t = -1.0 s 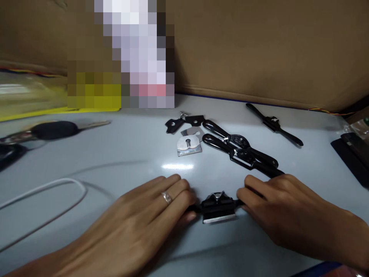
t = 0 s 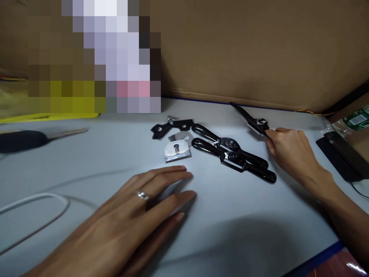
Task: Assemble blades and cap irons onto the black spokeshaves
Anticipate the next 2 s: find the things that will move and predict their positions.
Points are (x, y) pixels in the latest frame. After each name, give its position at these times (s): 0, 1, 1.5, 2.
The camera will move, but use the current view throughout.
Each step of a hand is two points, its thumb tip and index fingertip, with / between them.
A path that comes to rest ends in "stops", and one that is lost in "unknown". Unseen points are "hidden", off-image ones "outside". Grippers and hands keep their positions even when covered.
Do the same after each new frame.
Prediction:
black spokeshave with blade and cap: (262, 129) (255, 133) stops
black spokeshave body: (234, 160) (231, 161) (231, 192) (214, 209)
slotted steel blade: (177, 150) (177, 150) (180, 151) (211, 179)
right hand: (275, 138)/(268, 144) (244, 169)/(231, 160) (239, 189)/(233, 191) (227, 199)/(216, 204)

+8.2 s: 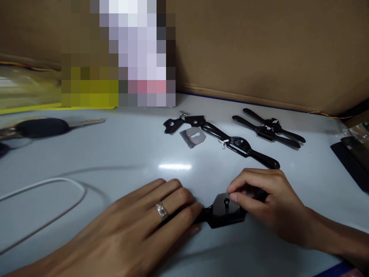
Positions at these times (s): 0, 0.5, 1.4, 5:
black cap iron: (172, 125) (172, 125) (172, 125) (227, 210)
left hand: (188, 216)/(206, 211) (184, 213)/(200, 215) (190, 215)/(206, 208) (177, 198)/(200, 193)
right hand: (231, 194)/(229, 206) (231, 194)/(226, 205) (249, 154)/(229, 145) (240, 187)/(232, 204)

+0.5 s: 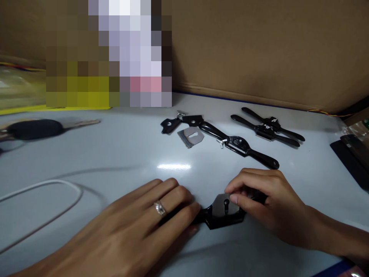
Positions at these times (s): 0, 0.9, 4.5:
slotted steel blade: (225, 206) (223, 199) (223, 199)
black cap iron: (169, 125) (169, 125) (226, 210)
left hand: (182, 214)/(200, 215) (189, 216)/(205, 208) (175, 198)/(199, 193)
right hand: (230, 194)/(225, 204) (248, 153)/(228, 144) (239, 187)/(231, 204)

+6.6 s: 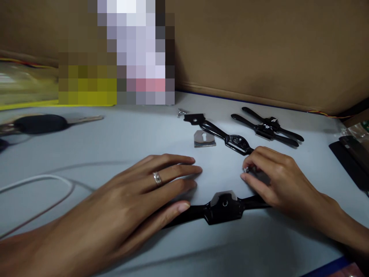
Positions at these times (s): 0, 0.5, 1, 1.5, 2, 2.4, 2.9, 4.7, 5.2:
silver wing screw: (246, 169) (250, 171) (230, 196) (228, 198) stops
left hand: (169, 194)/(199, 189) (183, 217)/(199, 204) (165, 270)/(180, 247) (181, 207)/(202, 211) (180, 212)/(200, 212) (170, 244)/(185, 229) (181, 210)/(198, 213) unknown
right hand: (245, 169)/(243, 174) (243, 169)/(242, 180) (232, 185)/(226, 206) (228, 190)/(222, 207) (229, 183)/(223, 206) (226, 188)/(213, 204) (228, 185)/(221, 200) (235, 197)/(239, 221) (236, 196)/(238, 221)

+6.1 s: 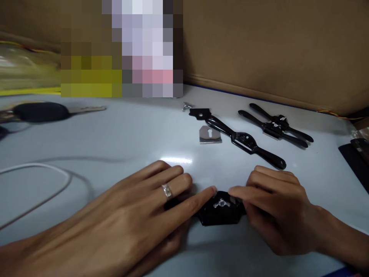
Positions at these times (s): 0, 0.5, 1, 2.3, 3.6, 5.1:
slotted steel blade: (218, 196) (218, 196) (218, 196) (218, 196) (211, 200) (211, 200)
left hand: (179, 203)/(218, 191) (187, 205)/(210, 201) (175, 212)/(207, 202) (184, 207)/(206, 209) (181, 208)/(211, 201) (171, 218)/(210, 206)
right hand: (250, 195)/(232, 205) (250, 190)/(232, 199) (250, 202)/(244, 222) (253, 183)/(250, 203) (253, 207)/(236, 214) (262, 207)/(240, 223)

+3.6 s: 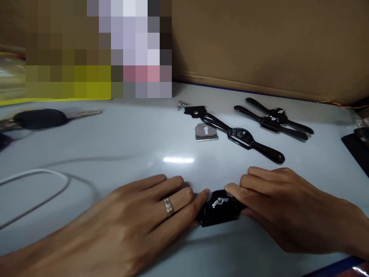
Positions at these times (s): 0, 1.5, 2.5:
left hand: (181, 205)/(211, 197) (171, 215)/(210, 202) (174, 220)/(208, 204)
right hand: (253, 202)/(236, 209) (262, 202)/(240, 217) (263, 205)/(243, 223)

